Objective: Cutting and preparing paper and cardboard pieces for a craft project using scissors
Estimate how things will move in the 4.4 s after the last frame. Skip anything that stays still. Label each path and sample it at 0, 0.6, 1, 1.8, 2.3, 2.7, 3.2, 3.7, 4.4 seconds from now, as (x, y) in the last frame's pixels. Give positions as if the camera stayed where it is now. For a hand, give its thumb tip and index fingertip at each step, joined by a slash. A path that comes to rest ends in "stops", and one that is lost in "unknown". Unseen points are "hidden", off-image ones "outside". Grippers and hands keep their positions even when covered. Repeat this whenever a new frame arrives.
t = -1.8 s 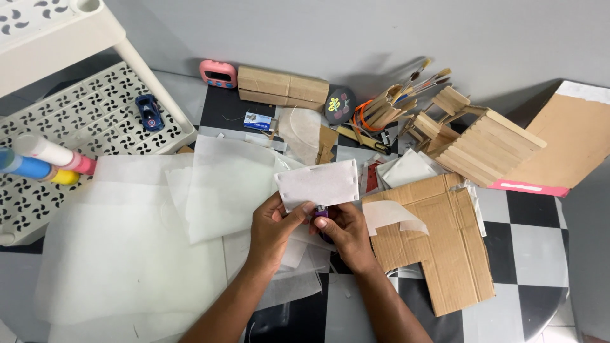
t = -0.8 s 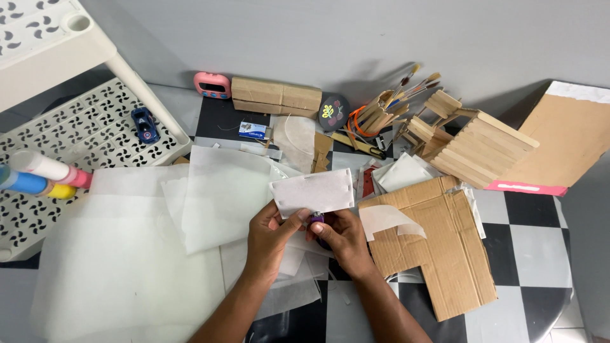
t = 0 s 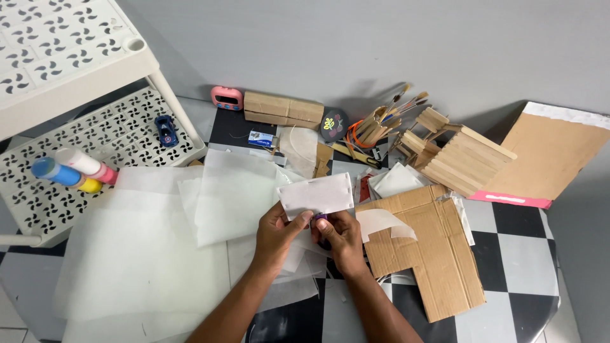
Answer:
white paper-covered cardboard panel: (316, 196) (315, 198) (314, 200) (304, 189) (309, 192) (308, 190) (319, 247) stops
purple stapler: (320, 220) (319, 219) (318, 221) (345, 217) (356, 214) (355, 213) (359, 221) stops
left hand: (319, 213)/(311, 208) (332, 228)/(323, 217) (329, 221)/(320, 211) (312, 210)/(305, 205) (316, 210)/(306, 205) (317, 212)/(307, 207) (298, 223)/(302, 227) (303, 217)/(303, 220) (309, 218)/(308, 220)
right hand: (318, 217)/(314, 221) (317, 219)/(314, 212) (317, 218)/(314, 211) (321, 218)/(328, 211) (335, 205)/(337, 208) (335, 206)/(336, 204) (345, 224)/(337, 217) (342, 221)/(336, 217) (341, 223)/(332, 215)

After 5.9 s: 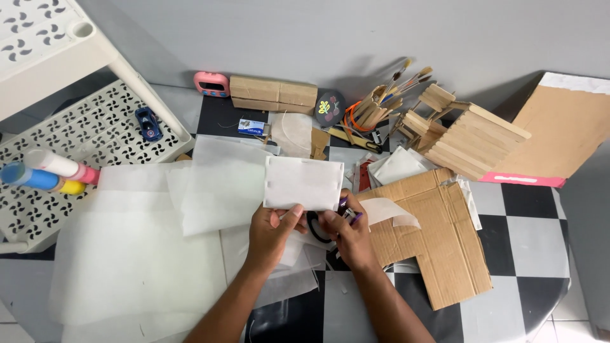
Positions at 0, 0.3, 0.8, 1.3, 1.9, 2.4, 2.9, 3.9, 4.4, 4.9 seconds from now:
white paper-covered cardboard panel: (303, 184) (303, 183) (251, 196) (282, 218) (476, 198) (409, 211) (466, 207) (419, 199) stops
purple stapler: (348, 212) (336, 222) (281, 258) hidden hidden hidden (292, 231) stops
L-shaped brown cardboard sheet: (429, 229) (429, 229) (429, 229) (429, 229) (429, 229) (445, 215) (353, 192) (294, 182) (295, 183) (278, 179)
curled translucent paper strip: (388, 211) (388, 211) (388, 211) (388, 211) (388, 211) (372, 221) hidden hidden hidden hidden
left hand: (301, 210)/(301, 208) (290, 202)/(287, 192) (244, 226)/(224, 197) (263, 251)/(248, 217) (338, 242)/(339, 218) (373, 205)/(374, 202) (296, 187)/(294, 183) (207, 213)/(208, 203) (211, 216)/(218, 204) (258, 232)/(263, 217)
right hand: (326, 212)/(324, 205) (314, 214)/(317, 214) (271, 248)/(281, 233) (297, 244)/(312, 205) (483, 235)/(489, 224) (428, 238)/(431, 224) (458, 239)/(476, 230) (363, 228)/(379, 200) (363, 224)/(375, 202) (345, 231)/(360, 213)

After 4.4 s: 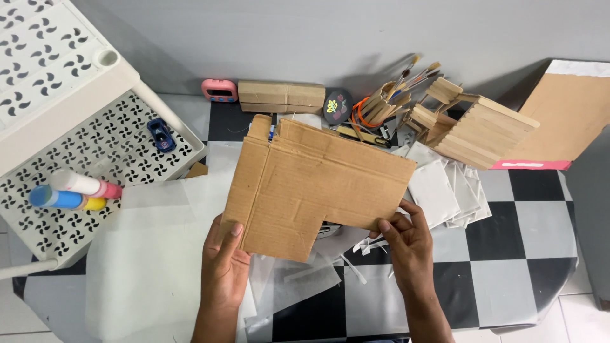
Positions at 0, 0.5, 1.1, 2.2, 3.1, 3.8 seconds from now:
L-shaped brown cardboard sheet: (311, 185) (294, 180) (295, 185) (263, 175) (222, 173) (245, 139)
black-handled scissors: (348, 228) (348, 228) (348, 228) (348, 228) (356, 218) (353, 242)
left hand: (238, 226)/(242, 213) (284, 238)/(285, 222) (271, 227)/(259, 198) (258, 225)/(252, 205) (242, 235)/(216, 206) (261, 219)/(252, 192)
right hand: (383, 223)/(392, 201) (366, 231)/(379, 212) (387, 223)/(386, 198) (382, 243)/(385, 236) (358, 227)/(351, 206) (344, 282)/(337, 224)

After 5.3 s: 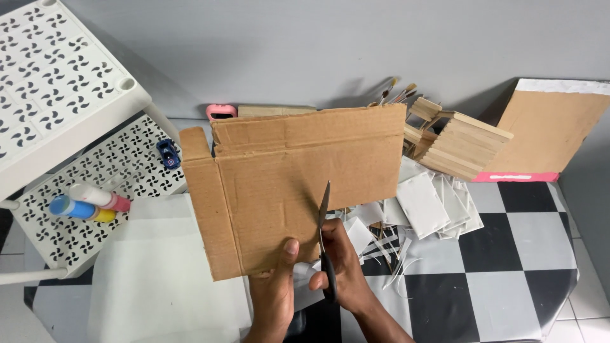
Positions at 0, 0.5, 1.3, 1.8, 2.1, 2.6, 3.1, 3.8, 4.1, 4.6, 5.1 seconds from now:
L-shaped brown cardboard sheet: (286, 179) (286, 179) (286, 180) (285, 181) (289, 182) (287, 184) (292, 187) (293, 190) (294, 191) (286, 191) (252, 176)
black-handled scissors: (324, 243) (322, 237) (319, 235) (318, 231) (322, 229) (320, 229) (325, 228) (325, 226) (326, 224) (320, 225) (401, 194)
left hand: (293, 241)/(285, 225) (293, 240)/(292, 242) (292, 239)/(280, 219) (292, 238)/(278, 216) (295, 240)/(283, 220) (295, 242)/(283, 222) (299, 244)/(289, 225) (299, 248)/(295, 232) (300, 249)/(299, 235) (296, 247)/(284, 226) (242, 239)/(222, 215)
right hand: (319, 284)/(311, 236) (315, 278)/(309, 238) (311, 273)/(310, 238) (307, 265)/(311, 239) (311, 266)/(314, 240) (309, 265)/(315, 241) (311, 262)/(319, 241) (312, 260)/(319, 240) (308, 252)/(322, 241) (300, 248)/(316, 241) (367, 224)/(381, 188)

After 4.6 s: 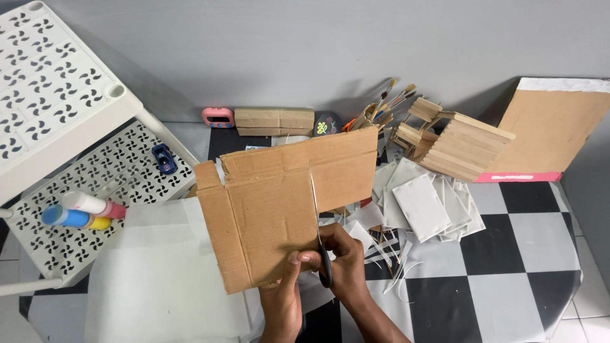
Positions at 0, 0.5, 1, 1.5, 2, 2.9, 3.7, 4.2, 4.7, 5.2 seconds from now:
L-shaped brown cardboard sheet: (284, 197) (249, 183) (281, 146) (294, 137) (258, 55) (291, 73) (294, 77) (292, 79) (308, 84) (307, 82)
black-handled scissors: (319, 232) (401, 200) (392, 177) (388, 178) (342, 201) (335, 196) (333, 196) (337, 193) (345, 192) (346, 190)
left hand: (294, 255)/(282, 233) (239, 247)/(218, 223) (263, 216)/(248, 181) (319, 197)/(312, 179) (282, 132)/(275, 112) (299, 134)/(295, 135) (298, 135)/(293, 117) (298, 138)/(293, 124) (306, 145)/(299, 128) (309, 146)/(300, 127)
right hand: (299, 256)/(316, 248) (366, 231)/(380, 193) (364, 204)/(366, 184) (353, 196)/(365, 177) (339, 240)/(321, 198) (332, 234)/(315, 197) (324, 230)/(315, 194) (337, 224)/(313, 193) (331, 219)/(327, 203) (332, 218)/(328, 207)

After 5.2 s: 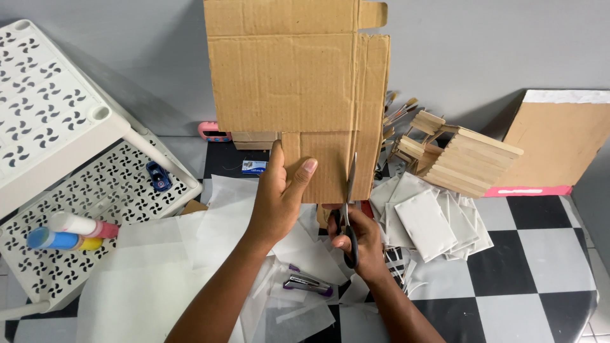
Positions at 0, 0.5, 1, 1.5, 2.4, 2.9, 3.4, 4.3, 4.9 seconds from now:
L-shaped brown cardboard sheet: (304, 97) (305, 97) (306, 97) (314, 103) (325, 107) (333, 114) (313, 121) (301, 136) (317, 150)
black-handled scissors: (346, 209) (346, 207) (346, 206) (353, 203) (362, 205) (369, 207) (346, 217) (348, 248) (440, 239)
left hand: (306, 164)/(298, 142) (307, 163)/(297, 142) (305, 166)/(296, 144) (311, 170)/(304, 149) (329, 171)/(324, 144) (329, 181)/(324, 157) (302, 155)/(306, 158) (313, 174)/(318, 169) (339, 188)/(338, 179)
right hand: (331, 239)/(327, 226) (329, 239)/(326, 213) (328, 240)/(329, 212) (333, 237)/(335, 224) (341, 234)/(347, 222) (338, 237)/(353, 233) (325, 248)/(336, 243) (324, 259)/(330, 268) (396, 260)/(418, 213)

